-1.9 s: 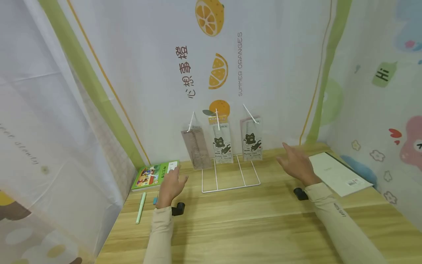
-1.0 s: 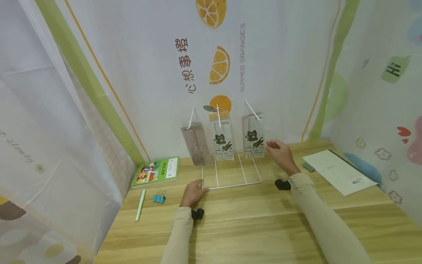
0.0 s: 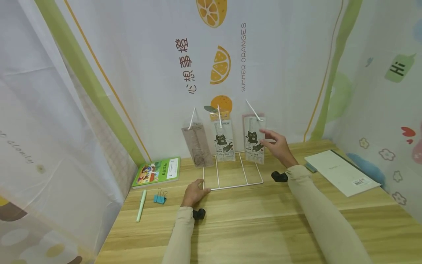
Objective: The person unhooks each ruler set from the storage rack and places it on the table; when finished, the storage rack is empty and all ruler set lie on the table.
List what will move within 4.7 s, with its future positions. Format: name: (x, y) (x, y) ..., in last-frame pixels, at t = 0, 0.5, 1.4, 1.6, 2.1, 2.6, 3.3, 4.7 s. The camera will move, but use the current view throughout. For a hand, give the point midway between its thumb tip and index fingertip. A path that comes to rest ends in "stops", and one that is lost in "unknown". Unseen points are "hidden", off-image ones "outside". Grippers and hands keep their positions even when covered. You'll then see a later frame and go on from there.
white black-cat ruler set: (255, 139) (256, 146) (263, 158) (266, 158) (282, 192) (294, 209) (294, 211) (296, 213)
right hand: (260, 135) (263, 139) (271, 147) (272, 148) (283, 174) (293, 192) (291, 196) (288, 162)

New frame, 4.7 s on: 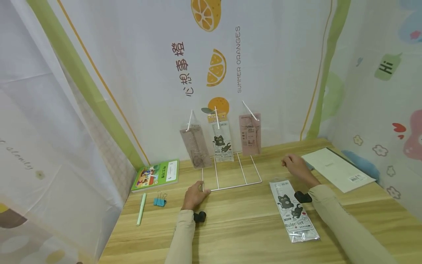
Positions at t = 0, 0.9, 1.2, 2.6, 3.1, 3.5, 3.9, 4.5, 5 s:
pink ruler set: (251, 135) (249, 135) (247, 136) (251, 149) (255, 154) (258, 155) (261, 159) (269, 206) (271, 217)
right hand: (285, 160) (256, 127) (252, 125) (256, 133) (260, 137) (263, 139) (267, 142) (266, 183) (267, 196)

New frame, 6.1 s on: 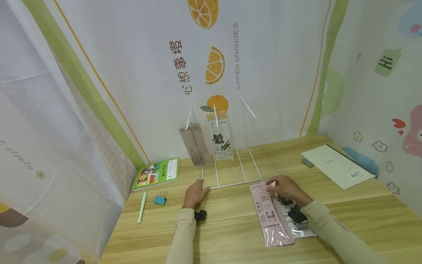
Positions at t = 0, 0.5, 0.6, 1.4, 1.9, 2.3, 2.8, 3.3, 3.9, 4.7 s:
white black-cat ruler set: (222, 140) (222, 140) (222, 140) (221, 141) (221, 143) (223, 146) (223, 155) (224, 159) (225, 161) (247, 205)
right hand: (267, 188) (266, 168) (264, 164) (225, 137) (224, 134) (225, 134) (226, 142) (227, 146) (228, 147) (245, 184)

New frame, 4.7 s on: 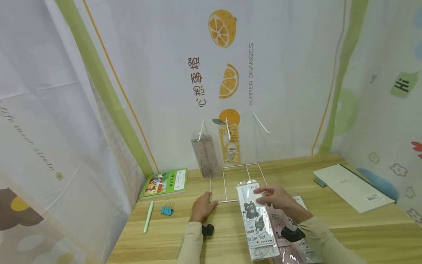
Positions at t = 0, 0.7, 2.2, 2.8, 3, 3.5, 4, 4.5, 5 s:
white black-cat ruler set: (256, 220) (257, 234) stops
yellow cartoon ruler set: (230, 144) (230, 144) (230, 144) (230, 144) (230, 144) (230, 144) (226, 145) (226, 146) (229, 157)
right hand: (255, 198) (255, 215) (255, 218) (252, 185) (251, 173) (238, 150) (233, 139) (231, 139) (234, 144)

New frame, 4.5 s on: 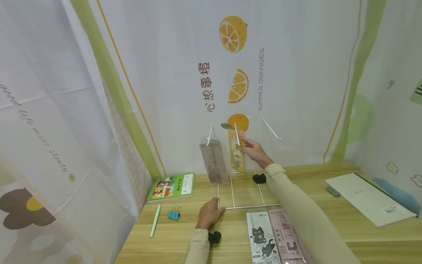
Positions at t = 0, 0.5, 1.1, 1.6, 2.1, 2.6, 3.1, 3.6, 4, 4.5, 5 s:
yellow cartoon ruler set: (237, 151) (239, 162) (243, 173) (244, 177) (246, 178) (247, 222) (241, 244) stops
right hand: (239, 143) (243, 149) (247, 157) (248, 163) (252, 163) (249, 201) (243, 225) (242, 227) (261, 204) (280, 198) (279, 200)

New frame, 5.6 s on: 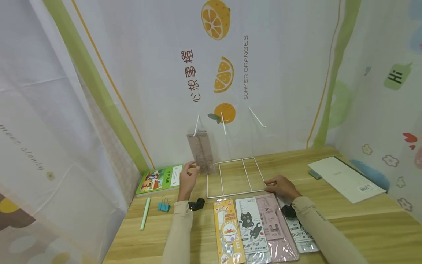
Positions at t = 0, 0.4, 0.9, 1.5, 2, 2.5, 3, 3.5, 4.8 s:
translucent pale pink-grey ruler set: (201, 153) (201, 153) (203, 153) (208, 160) (207, 167) (205, 170) (203, 171) (204, 211) (204, 234)
left hand: (197, 165) (192, 147) (195, 147) (196, 151) (195, 157) (193, 159) (191, 160) (195, 195) (200, 219)

